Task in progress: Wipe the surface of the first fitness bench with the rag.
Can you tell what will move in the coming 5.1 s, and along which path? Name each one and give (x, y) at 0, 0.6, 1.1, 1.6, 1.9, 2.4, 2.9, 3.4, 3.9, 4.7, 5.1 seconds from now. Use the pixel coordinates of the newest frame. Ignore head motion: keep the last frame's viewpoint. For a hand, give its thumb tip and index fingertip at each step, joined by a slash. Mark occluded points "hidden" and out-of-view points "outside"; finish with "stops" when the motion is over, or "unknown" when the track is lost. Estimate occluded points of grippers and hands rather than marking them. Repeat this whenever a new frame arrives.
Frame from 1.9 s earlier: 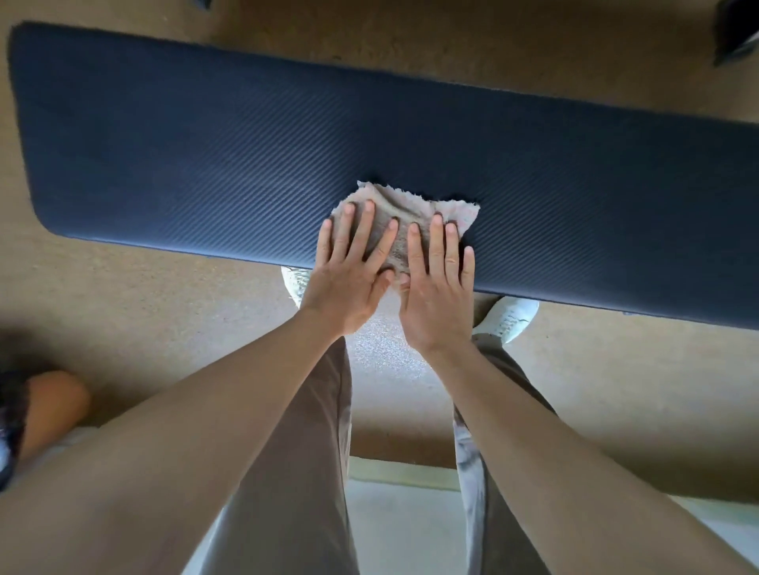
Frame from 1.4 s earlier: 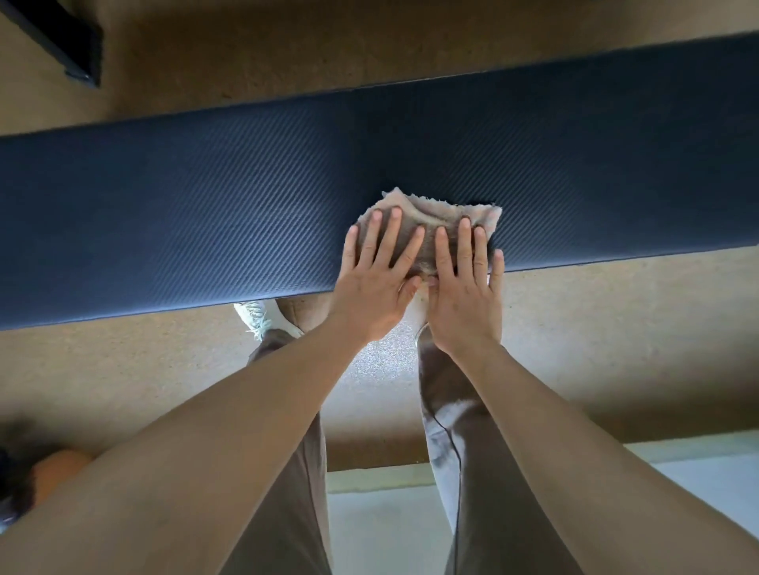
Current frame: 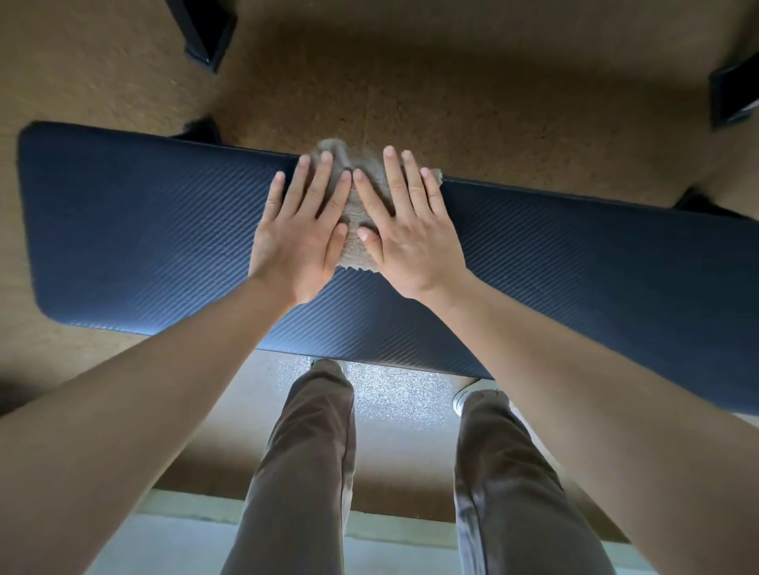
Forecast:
small pinkish-beige rag: (362, 204) (581, 232) outside outside outside (749, 315) (583, 290) (645, 322) outside outside outside
left hand: (342, 218)/(339, 164) (574, 256)/(569, 198) (750, 296)/outside outside outside (707, 338)/(726, 288) (542, 334)/(542, 281) (613, 351)/(625, 303) (749, 422)/outside outside outside
right hand: (364, 225)/(365, 171) (580, 266)/(608, 206) outside outside outside (734, 321)/outside (557, 314)/(588, 265) (633, 353)/(657, 309) outside outside outside

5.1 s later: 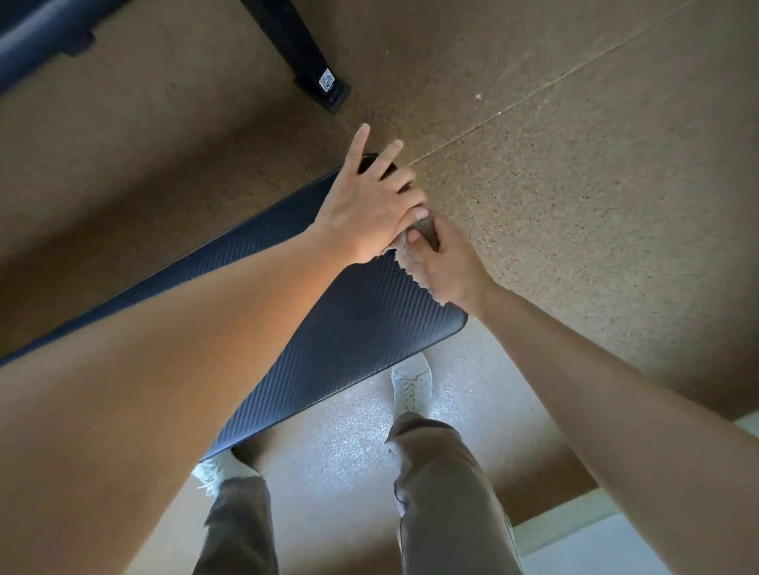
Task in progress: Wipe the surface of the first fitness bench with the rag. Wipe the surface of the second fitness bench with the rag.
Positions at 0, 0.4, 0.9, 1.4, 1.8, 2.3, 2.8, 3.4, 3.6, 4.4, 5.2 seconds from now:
small pinkish-beige rag: (413, 243) (343, 199) (297, 221) (414, 296) (421, 275) (420, 184) outside outside outside outside outside
left hand: (415, 214)/(412, 201) (330, 187)/(330, 168) (278, 239)/(264, 204) (407, 357)/(407, 297) (422, 284)/(422, 223) (389, 152)/(381, 160) outside outside outside outside outside
right hand: (404, 234)/(405, 229) (325, 208)/(339, 156) (296, 263)/(286, 203) (403, 360)/(426, 299) (426, 282)/(433, 225) (437, 167)/(433, 153) outside outside outside outside outside

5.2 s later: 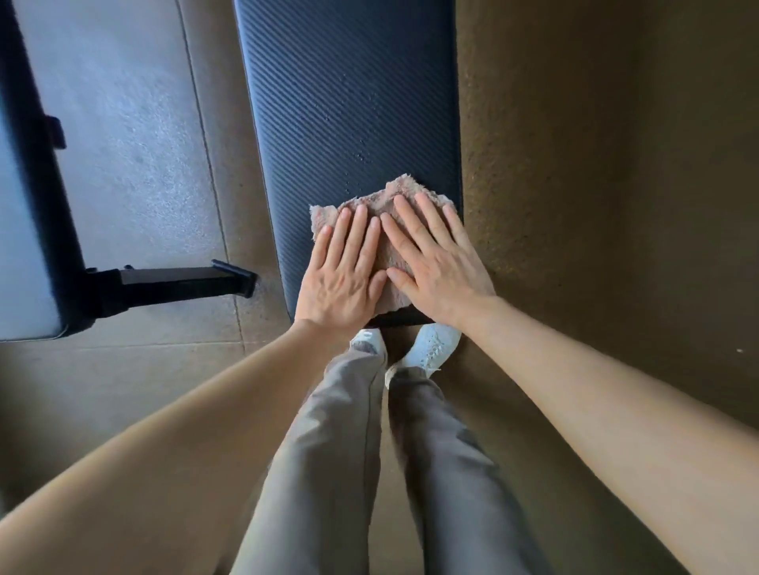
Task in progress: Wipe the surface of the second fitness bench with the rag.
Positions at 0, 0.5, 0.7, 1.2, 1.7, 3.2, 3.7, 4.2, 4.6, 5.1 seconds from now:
small pinkish-beige rag: (382, 235) (302, 137) (293, 102) (409, 192) (318, 90) outside outside outside outside outside
left hand: (384, 269)/(369, 218) (302, 161)/(263, 120) (297, 128)/(254, 90) (415, 224)/(394, 177) (329, 102)/(290, 64) outside outside outside outside outside
right hand: (389, 265)/(390, 208) (298, 150)/(275, 100) (294, 114)/(269, 63) (424, 225)/(424, 165) (340, 105)/(316, 46) outside outside outside outside outside

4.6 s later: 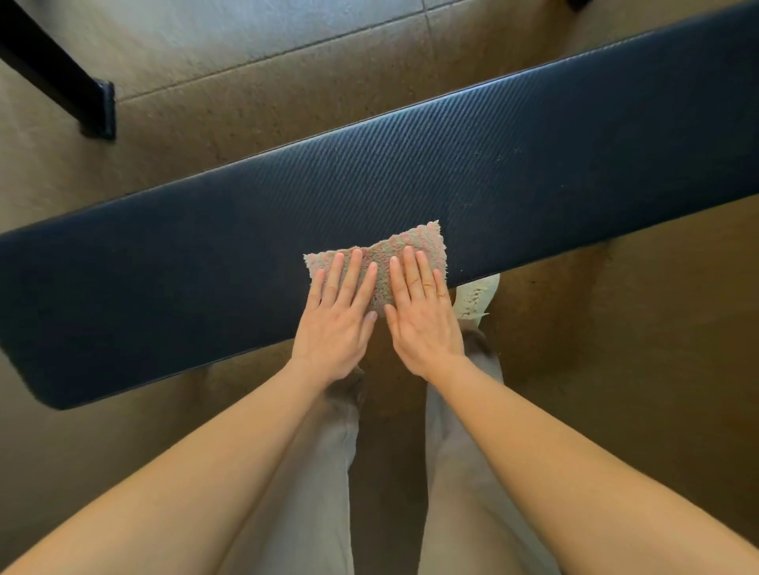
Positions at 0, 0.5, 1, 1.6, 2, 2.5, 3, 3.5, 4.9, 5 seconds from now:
small pinkish-beige rag: (378, 268) (474, 150) (518, 157) (545, 212) (627, 103) (664, 146) (688, 161) outside outside outside
left hand: (374, 310)/(366, 263) (470, 172)/(463, 120) (510, 185)/(507, 135) (529, 250)/(534, 205) (613, 123)/(626, 74) (649, 172)/(651, 124) (677, 183)/(686, 136) outside outside outside
right hand: (390, 302)/(402, 258) (480, 162)/(503, 112) (519, 176)/(552, 131) (537, 239)/(574, 202) (626, 112)/(668, 74) (660, 165)/(700, 130) (673, 184)/(720, 147) outside outside outside

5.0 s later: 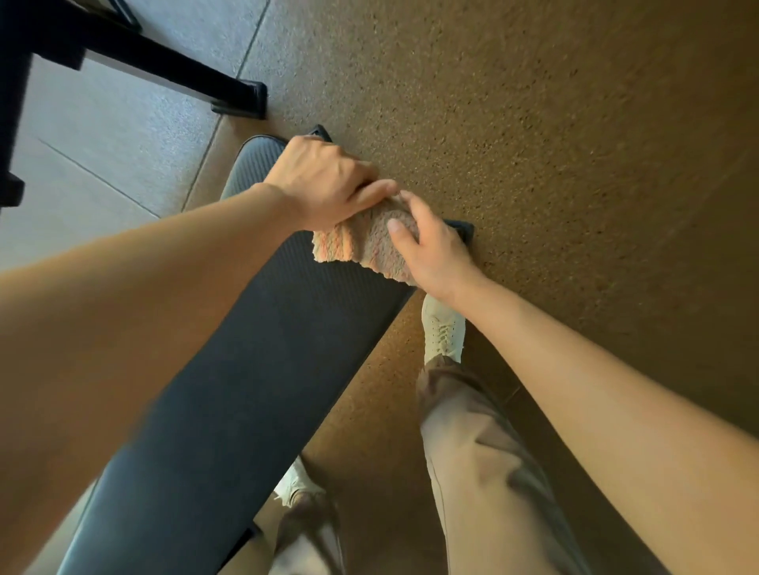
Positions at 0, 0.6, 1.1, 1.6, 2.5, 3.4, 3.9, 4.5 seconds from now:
small pinkish-beige rag: (366, 237) (288, 187) (228, 260) (169, 385) (94, 550) outside outside outside
left hand: (396, 185)/(364, 178) (268, 145)/(263, 117) (186, 256)/(199, 259) (126, 387)/(141, 378) (57, 564)/(77, 549) outside outside outside
right hand: (392, 220)/(402, 195) (276, 173)/(291, 139) (199, 264)/(217, 222) (151, 397)/(162, 355) (77, 561)/(91, 529) outside outside outside

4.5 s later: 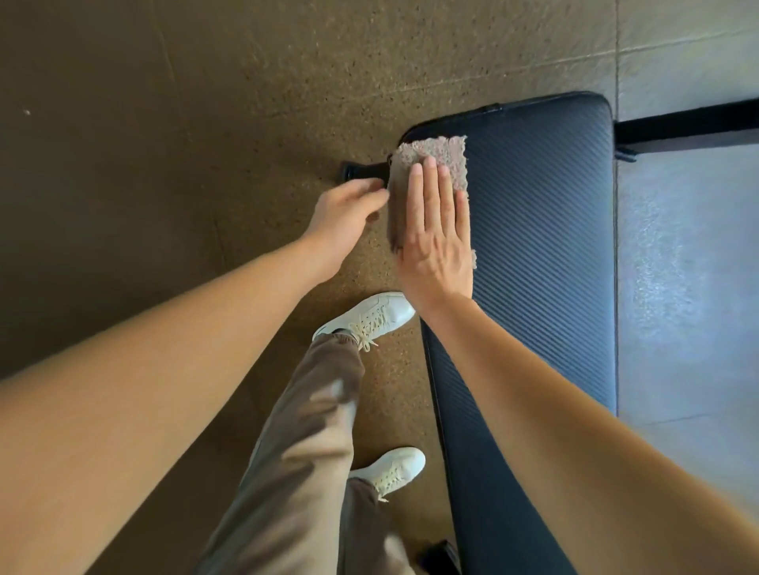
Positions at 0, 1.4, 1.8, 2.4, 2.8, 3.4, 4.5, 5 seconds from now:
small pinkish-beige rag: (427, 196) (450, 348) (464, 458) outside outside outside outside outside
left hand: (384, 192)/(390, 184) (458, 347)/(432, 330) (471, 457)/(449, 432) outside/(464, 550) outside outside outside outside
right hand: (410, 229)/(427, 170) (467, 379)/(439, 361) (482, 495)/(460, 470) outside outside outside outside outside

